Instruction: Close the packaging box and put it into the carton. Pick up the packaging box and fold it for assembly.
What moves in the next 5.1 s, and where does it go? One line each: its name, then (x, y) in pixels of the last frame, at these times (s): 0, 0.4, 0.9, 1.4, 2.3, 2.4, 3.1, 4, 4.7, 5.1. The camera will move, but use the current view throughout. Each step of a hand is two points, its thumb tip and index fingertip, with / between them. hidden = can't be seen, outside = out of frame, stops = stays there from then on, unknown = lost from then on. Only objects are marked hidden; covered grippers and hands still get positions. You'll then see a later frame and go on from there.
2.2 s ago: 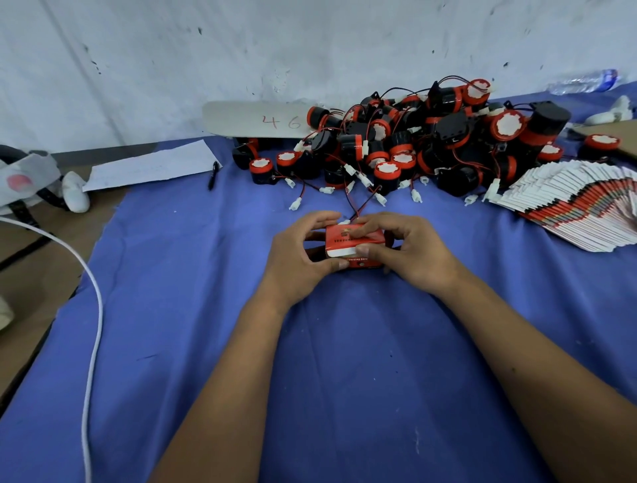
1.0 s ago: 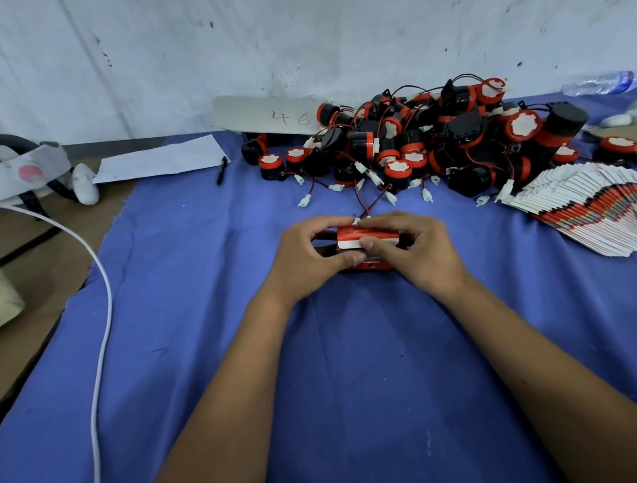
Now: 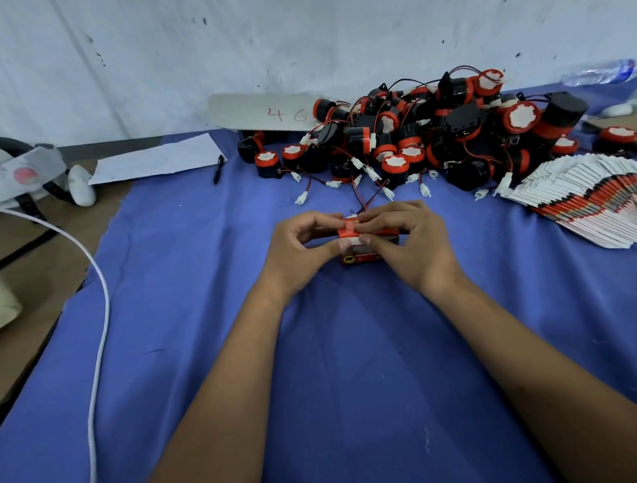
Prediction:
red packaging box: hidden hidden hidden hidden outside outside outside outside (421, 187) (336, 207)
left hand: (345, 244)/(341, 227) (344, 241)/(350, 238) (353, 246)/(347, 242) (353, 253)/(345, 242) (359, 244)/(362, 228) (360, 249)/(366, 232) unknown
right hand: (362, 237)/(358, 227) (370, 245)/(364, 234) (367, 246)/(366, 238) (375, 242)/(373, 235) (369, 250)/(374, 237) (368, 251)/(380, 243) unknown

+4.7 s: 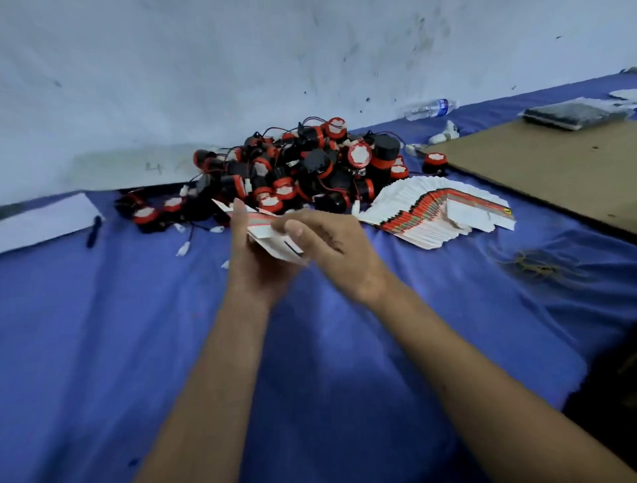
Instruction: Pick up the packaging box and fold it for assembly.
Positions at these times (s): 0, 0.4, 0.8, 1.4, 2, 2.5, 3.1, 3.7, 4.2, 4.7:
red packaging box: (264, 232) (202, 258) (227, 252) (235, 263) (222, 271) (226, 266) (222, 266) (230, 257) (235, 255) (221, 265)
left hand: (249, 201)/(300, 211) (219, 262)/(176, 242) (254, 271)/(193, 229) (199, 253)/(215, 229) (214, 269)/(210, 239) (208, 268)/(206, 230) (212, 267)/(227, 245) (224, 267)/(203, 237) (230, 272)/(206, 233) (194, 253)/(200, 233)
right hand: (292, 222)/(280, 227) (242, 246)/(236, 238) (228, 248)/(228, 227) (237, 263)/(228, 233) (233, 277)/(211, 230) (231, 260)/(228, 217) (221, 259)/(208, 240) (229, 254)/(241, 247) (239, 252)/(240, 250) (229, 255)/(225, 251)

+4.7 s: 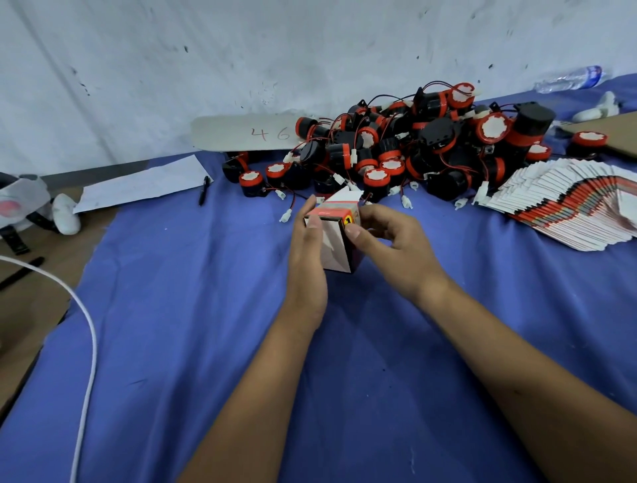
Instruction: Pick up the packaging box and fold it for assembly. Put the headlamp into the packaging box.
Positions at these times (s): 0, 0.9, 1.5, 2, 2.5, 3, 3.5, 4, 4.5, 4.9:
red packaging box: (335, 235) (330, 249) (332, 249) (315, 249) (303, 244) (319, 256) (334, 257) (336, 255) (338, 250) (341, 247)
red and black headlamp: (376, 182) (373, 181) (378, 204) (377, 287) (331, 320) (322, 235) (339, 236) (338, 250) (343, 245) (346, 244)
left hand: (317, 218)/(317, 199) (306, 264)/(313, 245) (312, 236)/(311, 240) (285, 247)/(291, 234) (277, 230)/(279, 228) (303, 217)/(324, 211) (308, 234)/(329, 227) (313, 236)/(333, 237) (347, 259)/(339, 226) (358, 266)/(341, 230)
right hand: (349, 225)/(343, 221) (379, 193)/(363, 193) (366, 214)/(388, 202) (414, 262)/(359, 247) (341, 346)/(317, 293) (311, 259)/(324, 212) (339, 256)/(339, 211) (342, 238)/(352, 256) (348, 232)/(350, 230) (356, 234)/(357, 240)

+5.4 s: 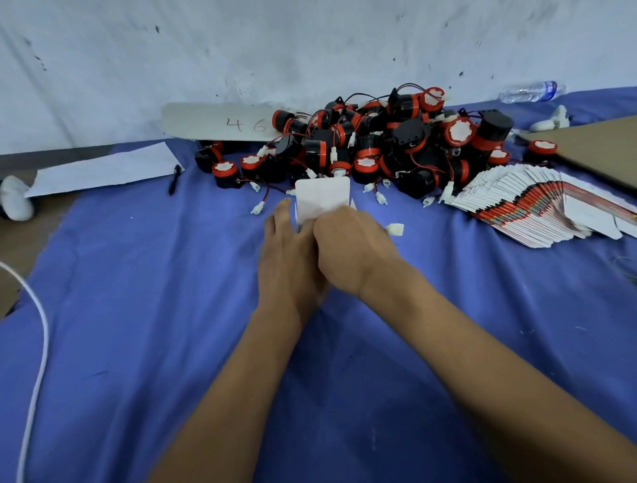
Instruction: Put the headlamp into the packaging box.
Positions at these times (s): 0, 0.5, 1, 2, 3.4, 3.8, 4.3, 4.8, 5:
red packaging box: (323, 217) (328, 232) (328, 232) (326, 238) (328, 234) (324, 235) (328, 231) (331, 239) (330, 246)
left hand: (320, 253)/(320, 231) (330, 241)/(318, 230) (330, 245)/(326, 228) (328, 246)/(324, 240) (310, 249)/(300, 238) (328, 249)/(294, 217) (321, 253)/(307, 226) (320, 238)/(321, 225) (309, 229)/(316, 229)
right hand: (336, 243)/(330, 251) (370, 208)/(370, 215) (356, 214)/(351, 217) (317, 216)/(312, 218) (315, 217)/(317, 227) (314, 235)/(317, 246) (331, 234)/(321, 228) (346, 220)/(346, 212) (343, 214)/(351, 197)

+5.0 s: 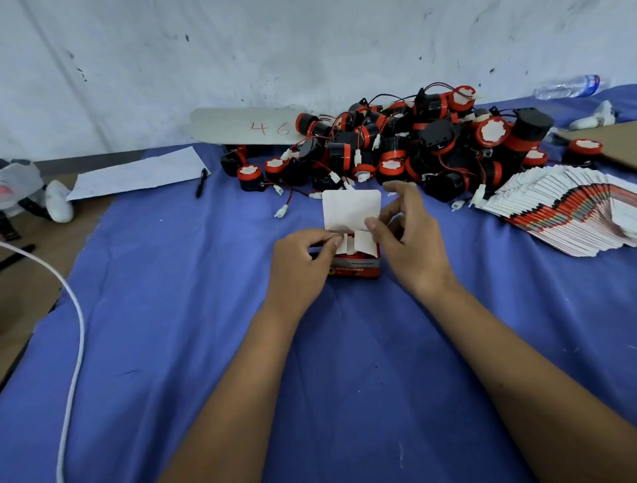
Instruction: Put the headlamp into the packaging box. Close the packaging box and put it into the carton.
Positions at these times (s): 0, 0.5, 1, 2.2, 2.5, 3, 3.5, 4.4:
red packaging box: (354, 252) (353, 255) (350, 263) (347, 260) (348, 257) (348, 257) (342, 254) (347, 258)
left hand: (333, 234)/(341, 234) (333, 242)/(340, 240) (321, 255)/(341, 247) (344, 276)/(337, 230) (342, 279)/(333, 226) (349, 276)/(339, 232) (344, 265)/(336, 231) (327, 252)/(332, 245)
right hand: (369, 219)/(377, 202) (363, 238)/(350, 227) (368, 249)/(350, 247) (345, 266)/(344, 242) (348, 256)/(343, 238) (347, 258)/(334, 234) (348, 252)/(323, 235) (365, 251)/(353, 242)

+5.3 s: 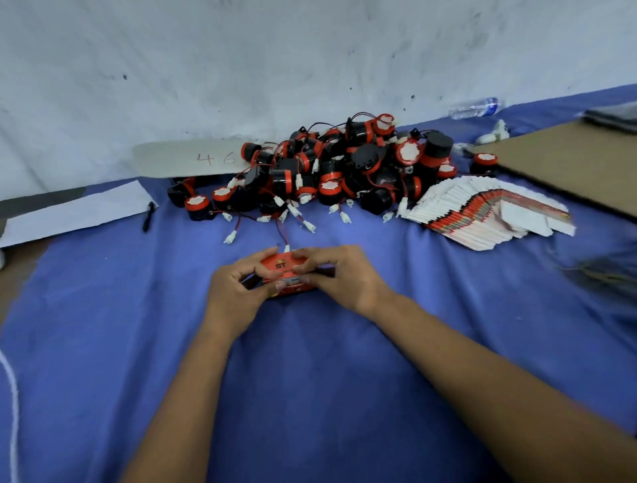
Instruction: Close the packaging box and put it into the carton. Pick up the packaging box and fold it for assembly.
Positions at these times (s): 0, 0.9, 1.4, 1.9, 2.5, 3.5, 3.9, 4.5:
red packaging box: (287, 274) outside outside hidden hidden hidden hidden hidden
red packaging box: (535, 211) (535, 211) (517, 210) (500, 218) (320, 213) (301, 240) (276, 247) (279, 276)
left hand: (281, 286)/(276, 283) outside (555, 245)/(567, 249) (466, 228)/(457, 224) (333, 215)/(351, 219) (279, 248)/(284, 227) (252, 253)/(269, 240) (263, 275)/(269, 261)

